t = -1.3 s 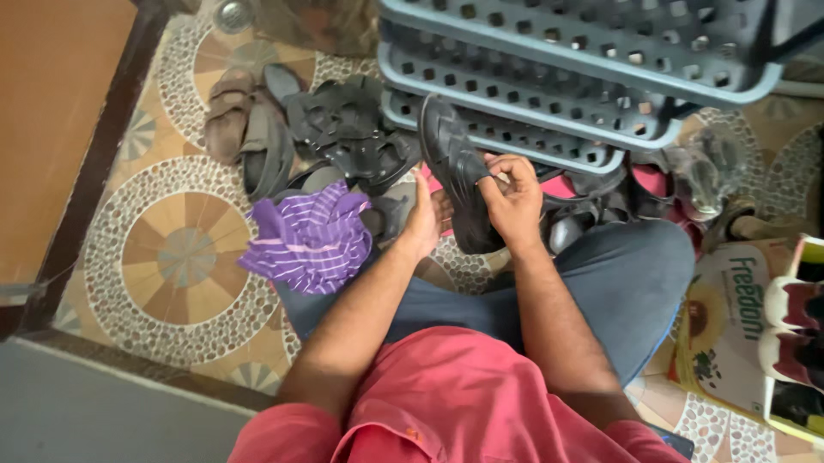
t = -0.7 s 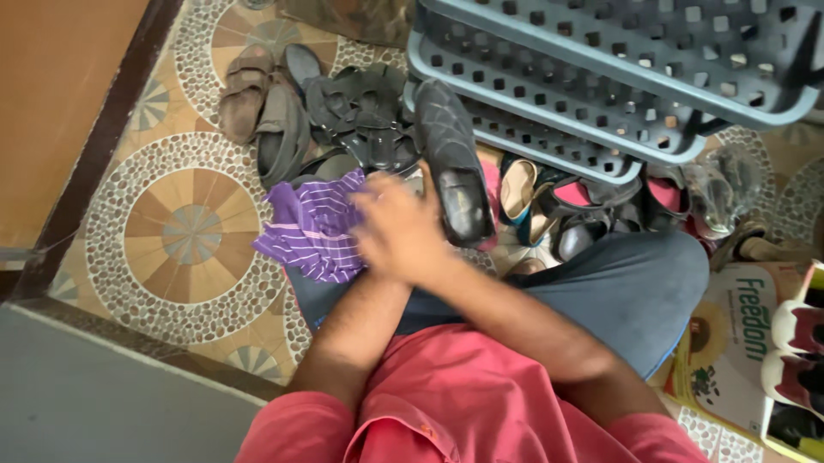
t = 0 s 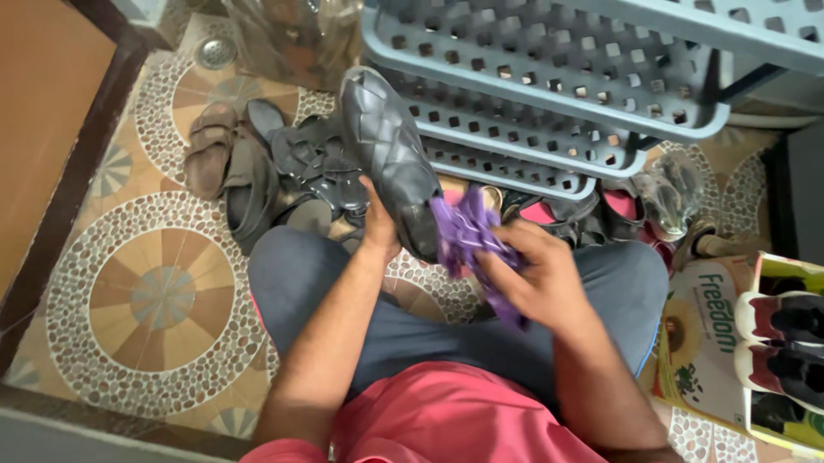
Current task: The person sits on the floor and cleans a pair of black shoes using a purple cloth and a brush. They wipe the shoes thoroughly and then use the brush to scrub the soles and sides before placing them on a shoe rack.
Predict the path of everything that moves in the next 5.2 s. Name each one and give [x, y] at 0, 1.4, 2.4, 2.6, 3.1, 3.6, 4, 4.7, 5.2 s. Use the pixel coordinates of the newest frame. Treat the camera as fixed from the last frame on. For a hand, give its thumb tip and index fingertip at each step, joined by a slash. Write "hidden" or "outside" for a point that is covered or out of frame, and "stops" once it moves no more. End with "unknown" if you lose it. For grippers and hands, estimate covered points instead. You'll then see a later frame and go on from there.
black woven leather shoe: [395, 162] [433, 189] [427, 187] [425, 182] [398, 179] [422, 181] [441, 198] [402, 183] [428, 182]
purple striped cloth: [474, 242] [447, 271] [440, 284] [432, 279] [528, 273] [470, 231] [455, 298] [527, 287] [431, 271]
left hand: [359, 182]/[407, 169] [409, 204]/[438, 200] [400, 193]/[440, 196] [396, 192]/[440, 192] [375, 184]/[416, 180] [400, 200]/[420, 200] [417, 221]/[444, 201] [396, 189]/[425, 184] [405, 198]/[430, 203]
right hand: [485, 256]/[487, 237] [451, 226]/[442, 215] [443, 255]/[431, 231] [449, 272]/[438, 260] [553, 228]/[540, 221] [443, 249]/[444, 245] [442, 268]/[435, 244] [538, 247]/[523, 234] [447, 254]/[444, 234]

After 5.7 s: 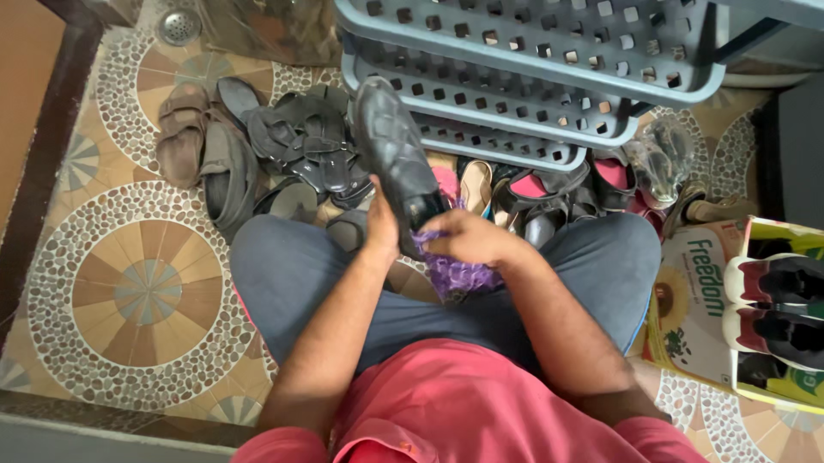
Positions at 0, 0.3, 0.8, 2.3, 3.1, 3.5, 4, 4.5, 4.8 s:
black woven leather shoe: [400, 166] [386, 165] [413, 170] [410, 181] [431, 210] [430, 204] [434, 215] [421, 205] [418, 193]
purple striped cloth: [457, 268] [481, 235] [437, 274] [480, 230] [464, 235] [469, 243] [466, 250] [466, 247] [487, 195]
left hand: [370, 179]/[406, 174] [360, 164]/[415, 161] [381, 179]/[416, 177] [382, 178]/[428, 183] [409, 197]/[442, 219] [404, 192]/[429, 206] [414, 196]/[445, 211] [398, 185]/[431, 200] [392, 179]/[428, 188]
right hand: [429, 249]/[420, 245] [531, 196]/[500, 178] [428, 214]/[427, 211] [499, 197]/[492, 187] [461, 217]/[461, 198] [459, 223]/[445, 212] [458, 225]/[447, 214] [466, 223]/[469, 212] [506, 195]/[505, 176]

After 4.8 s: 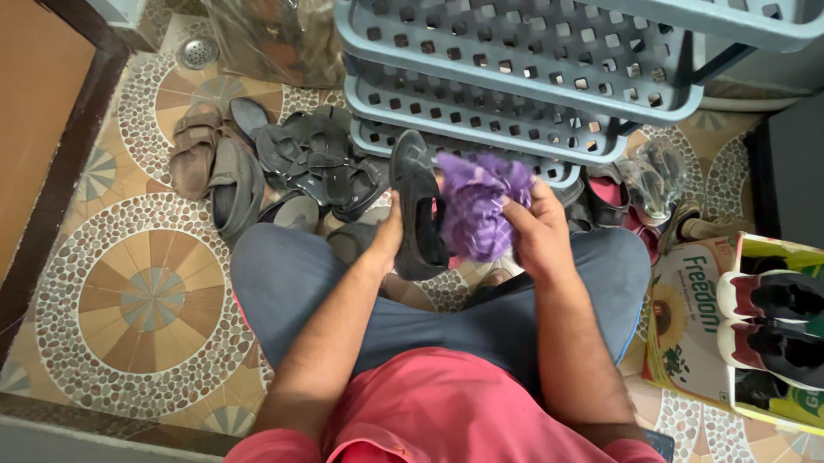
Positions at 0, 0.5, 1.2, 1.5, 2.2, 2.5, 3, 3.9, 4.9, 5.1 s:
black woven leather shoe: [417, 206] [429, 210] [457, 199] [454, 196] [443, 168] [470, 165] [395, 116] [423, 195] [457, 172] [472, 168]
purple striped cloth: [482, 206] [462, 224] [498, 217] [496, 213] [500, 199] [508, 216] [473, 183] [465, 185] [494, 200] [497, 202]
left hand: [393, 190]/[428, 202] [409, 207]/[421, 207] [425, 194]/[439, 190] [420, 203]/[443, 198] [413, 175]/[434, 177] [435, 173]/[446, 183] [360, 117]/[400, 141] [399, 171]/[436, 195] [411, 170]/[409, 166] [449, 216]/[455, 223]
right hand: [500, 207]/[498, 188] [435, 253]/[438, 244] [452, 222]/[453, 204] [445, 228]/[445, 204] [434, 226]/[422, 201] [447, 189]/[455, 148] [503, 168]/[488, 159] [458, 215]/[462, 211] [478, 207]/[486, 207] [479, 207]/[484, 211]

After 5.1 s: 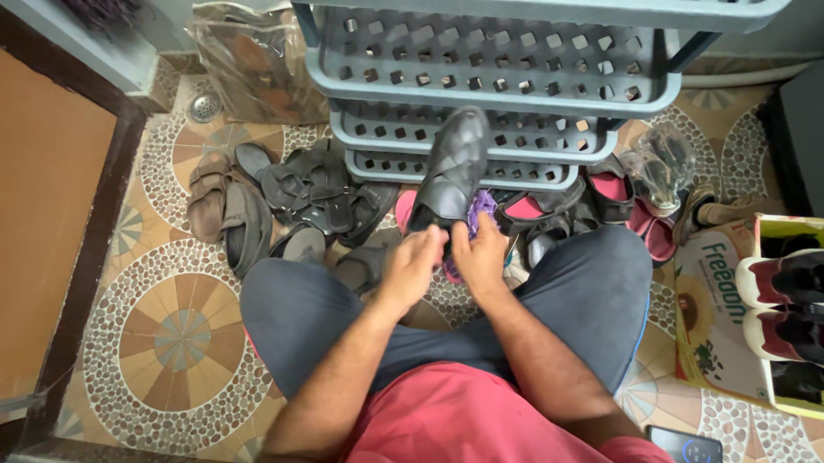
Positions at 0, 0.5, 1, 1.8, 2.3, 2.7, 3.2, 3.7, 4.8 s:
black woven leather shoe: [449, 184] [387, 179] [406, 181] [417, 206] [412, 210] [400, 206] [379, 242] [413, 189] [404, 192]
purple striped cloth: [479, 213] [438, 266] [420, 222] [472, 164] [461, 183] [416, 288] [429, 210] [392, 249] [391, 242]
left hand: [431, 234]/[442, 239] [334, 174]/[390, 152] [363, 216]/[425, 186] [357, 228]/[432, 183] [352, 234]/[422, 191] [327, 223]/[403, 191] [328, 231]/[398, 188] [334, 213]/[394, 192] [468, 234]/[464, 213]
right hand: [462, 221]/[468, 224] [461, 280]/[453, 253] [430, 205]/[451, 176] [478, 160]/[498, 142] [474, 185]/[481, 159] [438, 286]/[423, 254] [440, 225]/[447, 184] [394, 263]/[406, 245] [400, 249]/[394, 231]

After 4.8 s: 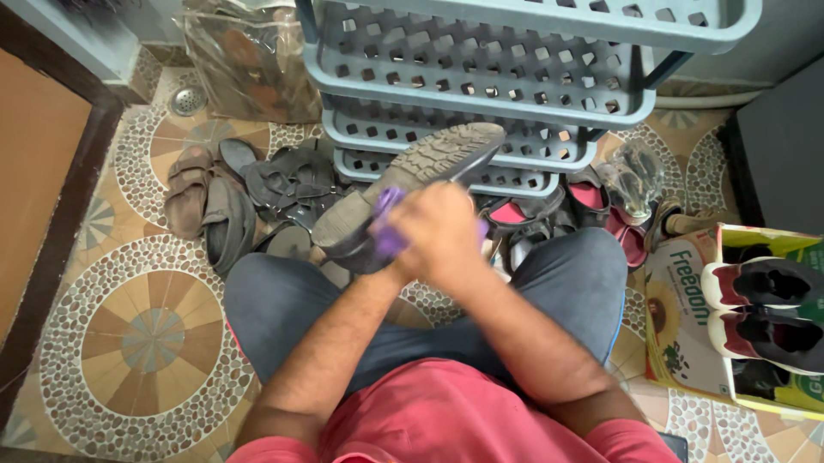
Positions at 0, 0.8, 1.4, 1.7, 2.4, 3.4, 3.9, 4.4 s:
black woven leather shoe: [399, 186] [396, 178] [443, 165] [451, 201] [436, 201] [446, 152] [506, 179] [498, 123]
purple striped cloth: [390, 228] [398, 222] [423, 224] [498, 143] [457, 126] [451, 296] [473, 283] [456, 269]
left hand: [460, 229]/[457, 210] [454, 220]/[446, 190] [360, 199]/[436, 190] [381, 207]/[455, 185] [408, 180]/[439, 165] [444, 183]/[458, 180] [470, 259]/[469, 227] [431, 215]/[430, 207]
right hand: [399, 236]/[394, 216] [388, 220]/[411, 210] [406, 234]/[429, 221] [496, 115]/[520, 113] [460, 92]/[481, 95] [440, 257]/[445, 238] [478, 235]/[487, 241] [471, 238]/[469, 237]

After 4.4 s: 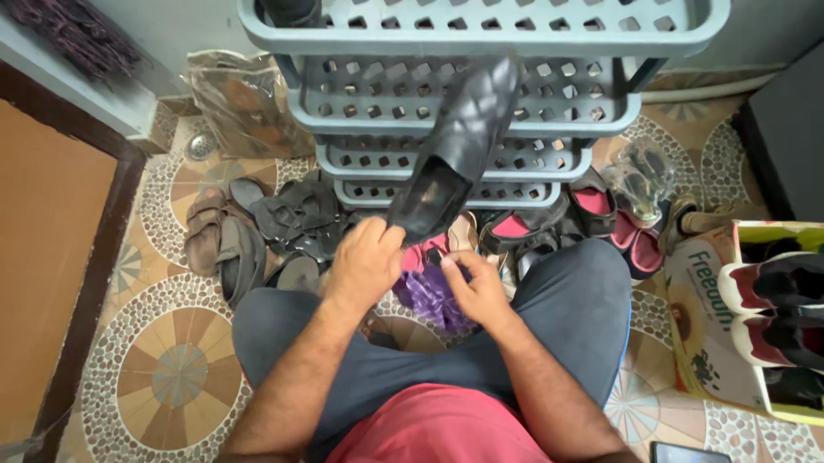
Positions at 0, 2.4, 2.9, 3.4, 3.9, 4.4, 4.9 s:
purple striped cloth: [433, 296] [425, 303] [428, 300] [424, 307] [423, 288] [405, 284] [411, 294]
right hand: [446, 264]/[445, 262] [427, 271]/[426, 268] [433, 271]/[431, 265] [421, 267]/[425, 270] [432, 254]/[429, 262] [409, 275]/[422, 275] [423, 280]/[429, 274]

